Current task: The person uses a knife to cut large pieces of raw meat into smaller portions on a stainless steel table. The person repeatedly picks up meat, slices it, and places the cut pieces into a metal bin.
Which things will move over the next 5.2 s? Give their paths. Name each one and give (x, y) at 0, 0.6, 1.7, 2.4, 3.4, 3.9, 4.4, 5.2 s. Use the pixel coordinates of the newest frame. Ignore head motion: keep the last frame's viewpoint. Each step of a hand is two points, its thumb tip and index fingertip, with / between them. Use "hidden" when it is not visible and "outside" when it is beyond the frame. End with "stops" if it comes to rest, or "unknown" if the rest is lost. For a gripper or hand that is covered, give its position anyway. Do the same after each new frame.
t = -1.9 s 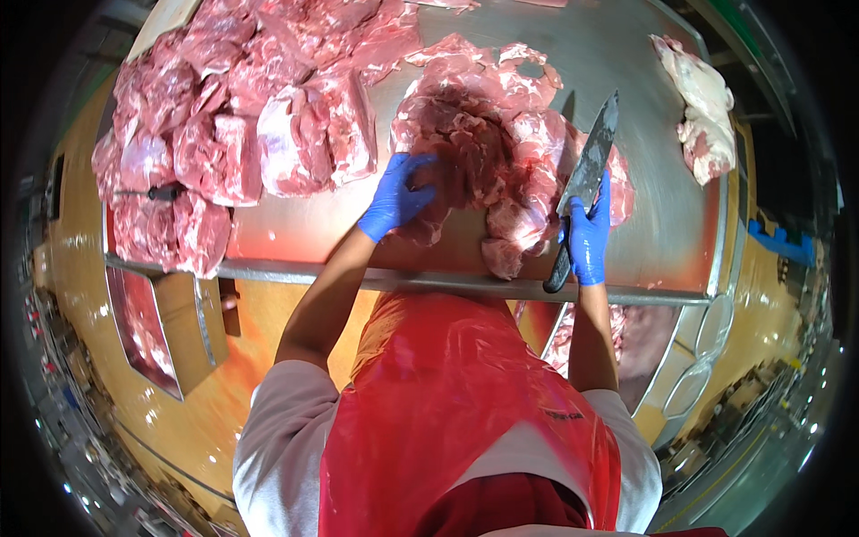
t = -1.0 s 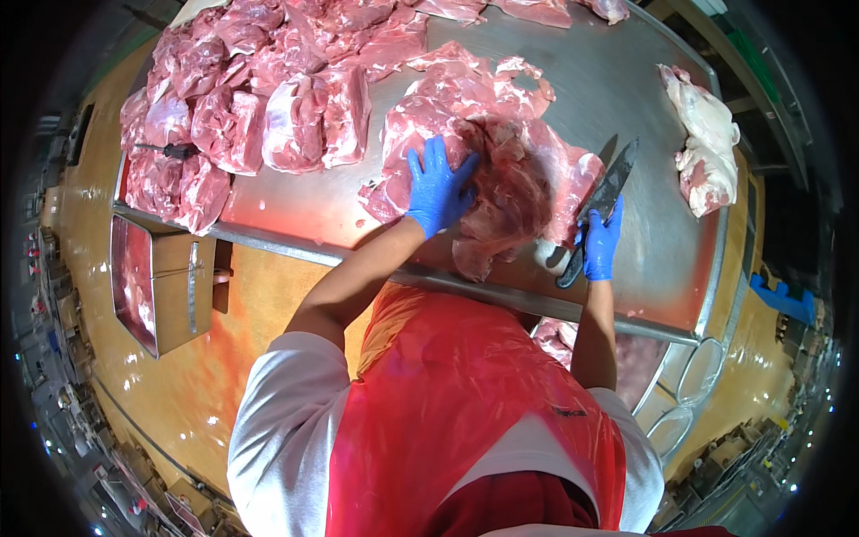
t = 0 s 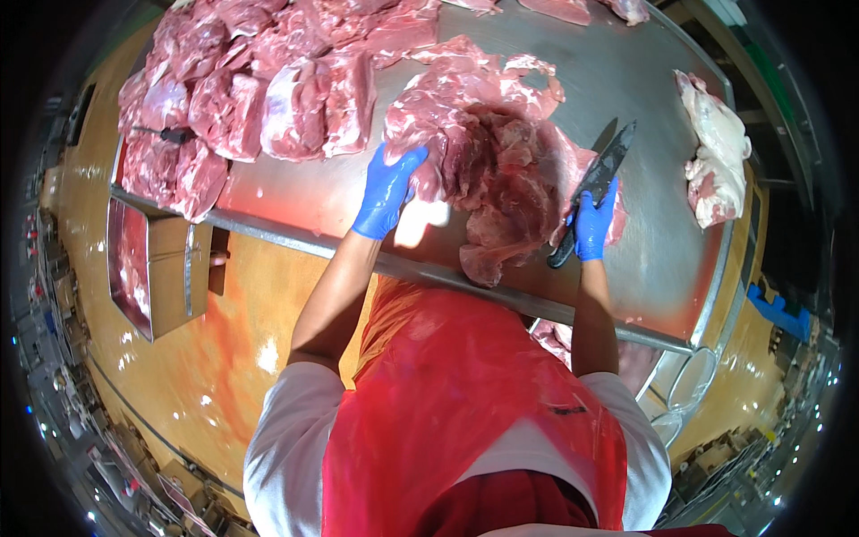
large black-handled butcher knife: (596, 185) (588, 182) (598, 164) (607, 146) (607, 152) (615, 176) (537, 191) (520, 153)
large slab of raw meat: (489, 154) (501, 147) (499, 150) (501, 156) (502, 163) (511, 164) (518, 159) (496, 152)
left hand: (424, 153)/(417, 145) (463, 151)/(475, 115) (432, 196)/(469, 150) (477, 221)/(482, 175) (427, 227)/(442, 179) (507, 184)/(523, 141) (467, 196)/(470, 159) (467, 181)/(457, 132)
right hand: (584, 194)/(611, 175) (581, 192)/(609, 174) (592, 176)/(616, 155) (601, 160)/(621, 140) (601, 161)/(621, 140) (608, 185)/(632, 167) (538, 233)/(560, 198) (519, 179)/(532, 138)

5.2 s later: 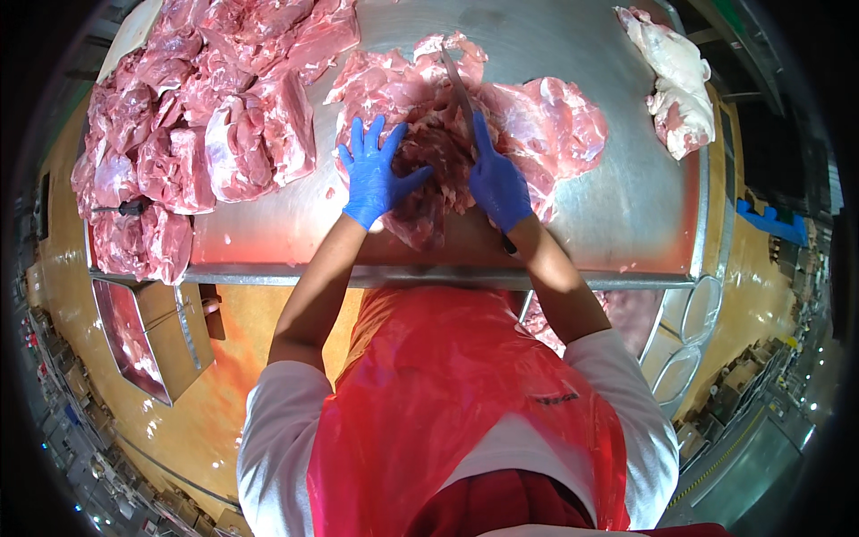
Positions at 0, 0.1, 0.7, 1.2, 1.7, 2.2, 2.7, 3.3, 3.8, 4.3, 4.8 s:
large black-handled butcher knife: (474, 132) (473, 132) (472, 127) (470, 128) (486, 178) (481, 171) (497, 201) (461, 168) (452, 86) (521, 144) (437, 157)
large slab of raw meat: (450, 137) (450, 139) (448, 137) (449, 137) (451, 137) (459, 128) (460, 119) (452, 115) (385, 116) (373, 120) (367, 118)
right hand: (479, 158)/(483, 114) (479, 159)/(481, 114) (477, 163)/(480, 114) (475, 161)/(479, 115) (489, 204)/(491, 160) (479, 198)/(481, 154) (513, 249)/(516, 206) (465, 211)/(478, 169) (445, 115)/(457, 80) (485, 199)/(485, 196) (442, 145)/(435, 166)

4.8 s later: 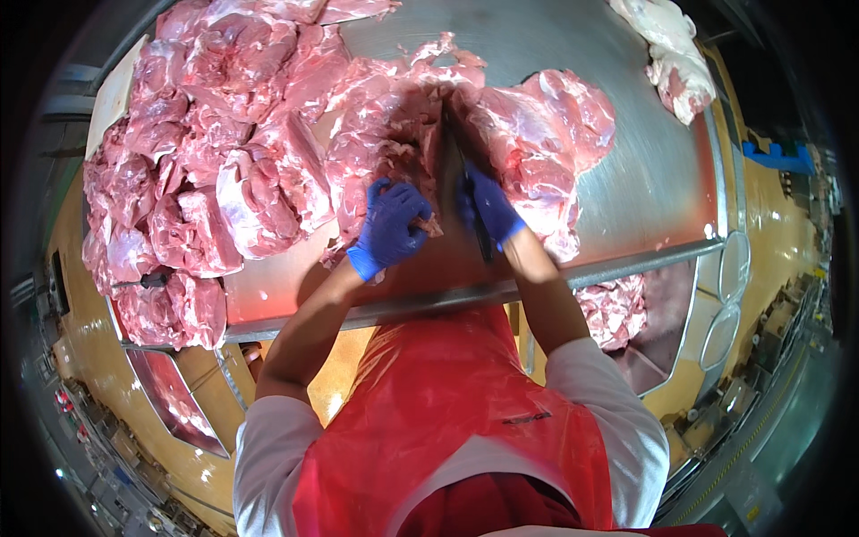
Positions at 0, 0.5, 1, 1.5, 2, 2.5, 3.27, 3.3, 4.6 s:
large black-handled butcher knife: (464, 175) (483, 87) (470, 116) (451, 109) (458, 105) (541, 109) (461, 104) (457, 99) (429, 262)
large slab of raw meat: (387, 148) (383, 162) (370, 182) (378, 168) (391, 174) (458, 166) (442, 207) (440, 202) (437, 220)
lobed portion of raw meat: (540, 145) (549, 128) (537, 101) (564, 111) stops
left hand: (420, 225)/(423, 217) (400, 244)/(403, 225) (356, 286)/(314, 256) (426, 187)/(417, 187) (414, 232)/(379, 215) (505, 228)/(496, 211) (431, 270)/(398, 242) (436, 266)/(404, 236) (526, 292)/(517, 286)
right hand: (466, 161)/(464, 184) (489, 87)/(477, 109) (482, 112)/(483, 131) (456, 113)/(449, 121) (460, 108)/(445, 116) (548, 116)/(548, 132) (463, 118)/(473, 125) (461, 108)/(472, 114) (422, 291)/(422, 260)

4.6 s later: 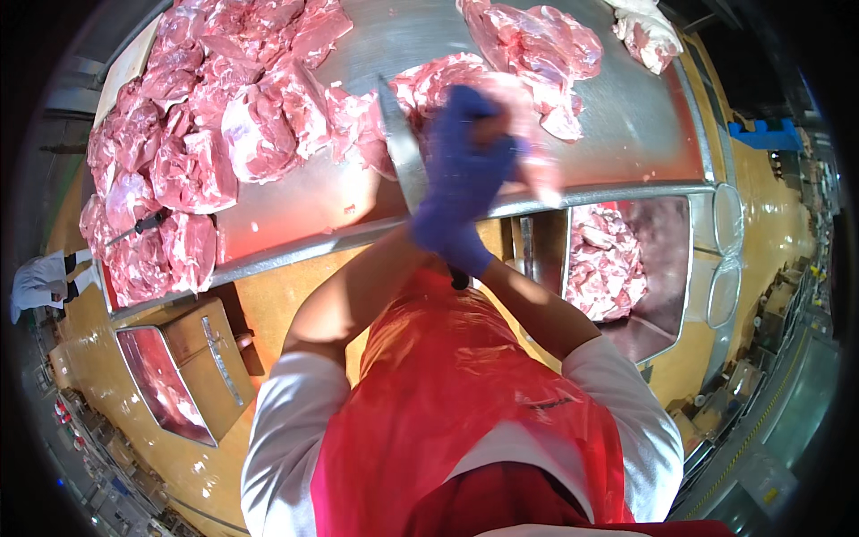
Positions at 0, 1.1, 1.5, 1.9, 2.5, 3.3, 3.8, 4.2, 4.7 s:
large black-handled butcher knife: (417, 185) (376, 123) (368, 141) (465, 141) (467, 50) (451, 80) (451, 50) (442, 70) (460, 59)
large slab of raw meat: (436, 114) (436, 114) (436, 114) (436, 114) (427, 114) (403, 105) (385, 127) (385, 106) (393, 91)
fatty meat trimming: hidden (358, 141) (360, 85) (666, 77) hidden hidden hidden hidden hidden
left hand: (507, 138)/(495, 120) (359, 142)/(350, 132) (373, 88)/(366, 75) (654, 131)/(667, 104) (358, 108)/(341, 100) (378, 139)/(375, 140) (310, 194)/(312, 191) (398, 119)/(382, 96) (398, 129)/(369, 103)
right hand: (412, 215)/(411, 185) (394, 154)/(386, 123) (365, 165)/(357, 156) (469, 179)/(466, 151) (464, 60)/(466, 60) (449, 92)/(452, 94) (444, 62)/(447, 67) (435, 75)/(443, 76) (450, 64)/(461, 67)

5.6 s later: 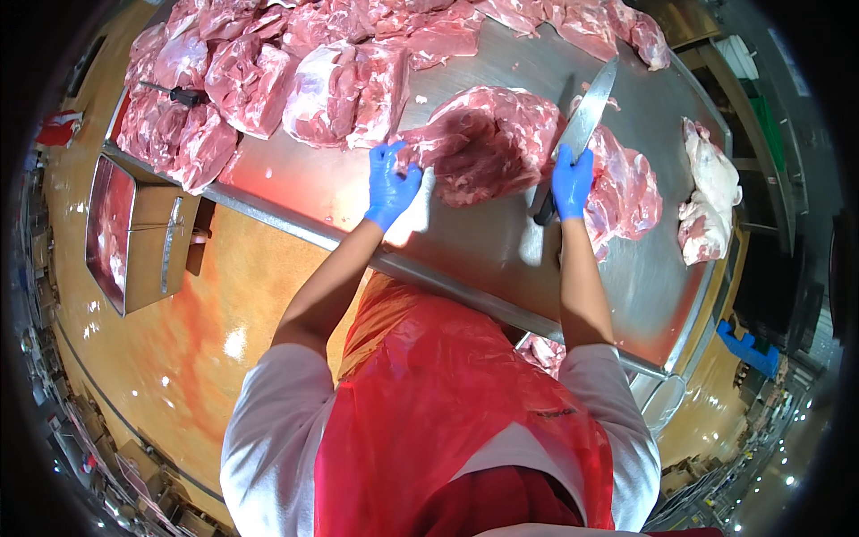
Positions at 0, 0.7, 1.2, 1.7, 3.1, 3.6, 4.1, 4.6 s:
large black-handled butcher knife: (572, 142) (454, 236) (423, 197) (433, 201) (440, 53) (488, 84) (611, 300) (632, 247)
large slab of raw meat: (486, 142) (483, 159) (474, 160) (474, 160) (384, 86) (315, 17) hidden hidden
lobed portion of raw meat: (615, 188) (615, 188) (615, 188) (615, 188) (615, 188) (615, 188) (620, 194) (579, 200)
small meat scrap: (408, 152) (401, 178) (410, 163) (620, 159) hidden hidden hidden hidden
left hand: (418, 160)/(408, 140) (404, 173)/(397, 172) (412, 149)/(407, 151) (613, 200)/(616, 185) (376, 60)/(399, 58) (279, 143)/(285, 145) (613, 200)/(620, 187) (539, 171)/(533, 152)
right hand: (562, 149)/(569, 154) (459, 246)/(455, 205) (424, 212)/(411, 172) (428, 242)/(436, 198) (434, 53)/(411, 56) (481, 90)/(472, 92) (604, 302)/(596, 298) (633, 248)/(625, 241)

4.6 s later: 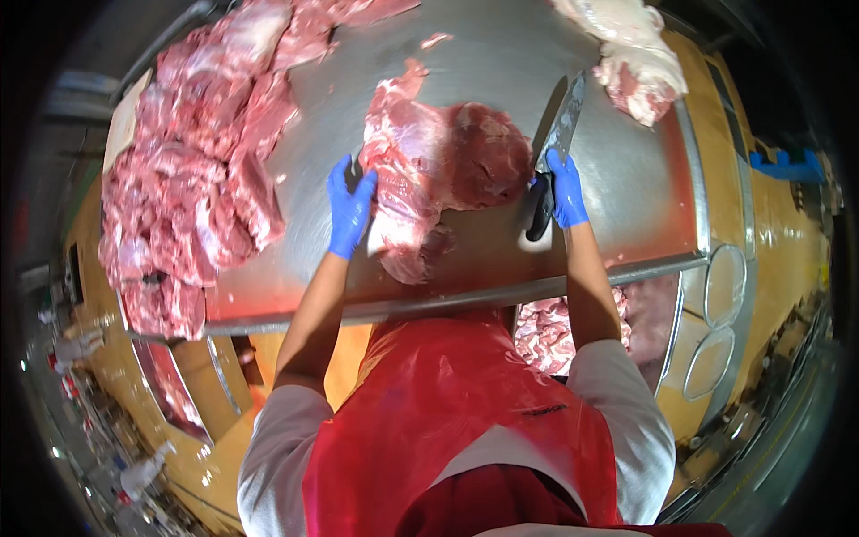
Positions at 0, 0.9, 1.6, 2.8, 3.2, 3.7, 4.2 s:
large black-handled butcher knife: (553, 152) (405, 109) (403, 122) (330, 219) (349, 209) (366, 244) (336, 215)
lobed portion of raw meat: (432, 164) (381, 172) (380, 167) (404, 180) (404, 180) (390, 191) (396, 184)
small meat scrap: hidden hidden hidden hidden hidden (301, 239) (329, 239)
left hand: (385, 169)/(377, 154) (364, 172)/(355, 146) (360, 239)/(346, 225) (361, 253)/(351, 240) (355, 253)/(352, 244) (327, 249)/(318, 232) (329, 236)/(325, 228)
right hand: (551, 152)/(544, 150) (395, 117)/(401, 106) (404, 141)/(404, 127) (349, 239)/(331, 205) (376, 241)/(357, 206) (382, 269)/(368, 233) (356, 254)/(349, 215)

